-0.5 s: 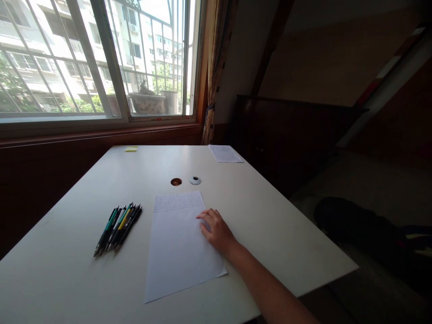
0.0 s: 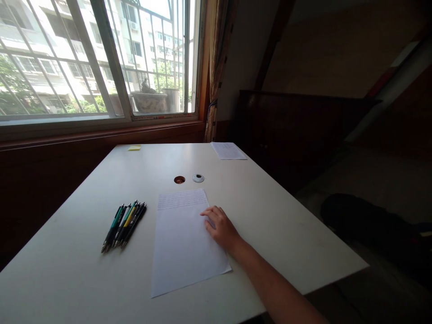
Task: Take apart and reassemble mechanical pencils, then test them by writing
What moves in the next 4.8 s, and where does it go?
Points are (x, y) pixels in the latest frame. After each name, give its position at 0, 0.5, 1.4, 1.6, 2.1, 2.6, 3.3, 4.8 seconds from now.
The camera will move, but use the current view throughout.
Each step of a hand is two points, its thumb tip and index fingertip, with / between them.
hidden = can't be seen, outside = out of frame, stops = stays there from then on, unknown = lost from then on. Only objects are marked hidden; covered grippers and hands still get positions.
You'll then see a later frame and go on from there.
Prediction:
right hand: (208, 222)/(200, 216) (207, 226)/(201, 219) (196, 256)/(189, 224) (191, 261)/(185, 224) (188, 262)/(182, 226) stops

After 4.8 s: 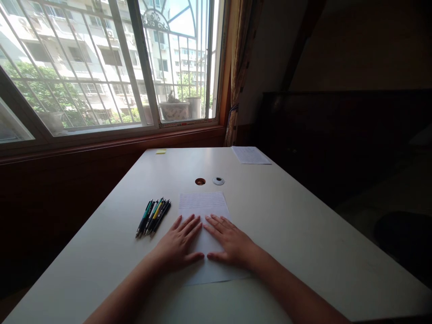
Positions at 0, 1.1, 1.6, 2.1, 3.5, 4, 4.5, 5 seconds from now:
right hand: (209, 258)/(204, 224) (217, 233)/(211, 218) (218, 234)/(210, 219) (216, 238)/(209, 222) unknown

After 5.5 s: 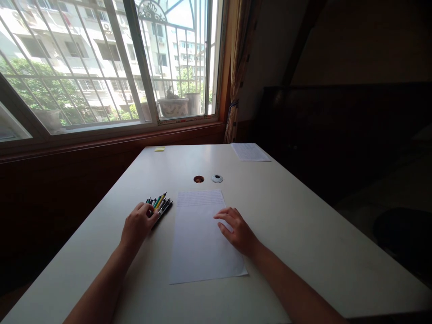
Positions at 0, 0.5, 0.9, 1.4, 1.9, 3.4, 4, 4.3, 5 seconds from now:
yellow mechanical pencil with dark grip: (156, 207) (178, 215) (188, 210) (197, 212) (195, 214) (191, 222) stops
left hand: (158, 210)/(154, 214) (182, 218)/(180, 216) (192, 213)/(190, 212) (190, 216)/(189, 214) (191, 220)/(192, 218) (192, 223)/(194, 225) (189, 224)/(192, 227) (188, 224)/(191, 228) (185, 223)/(190, 226)
right hand: (222, 224)/(215, 219) (214, 225)/(208, 219) (200, 215)/(197, 213) (210, 213)/(208, 210) (209, 213)/(209, 216) (209, 220)/(207, 222) (208, 221)/(206, 223) (208, 221)/(206, 222) (207, 220)/(203, 218)

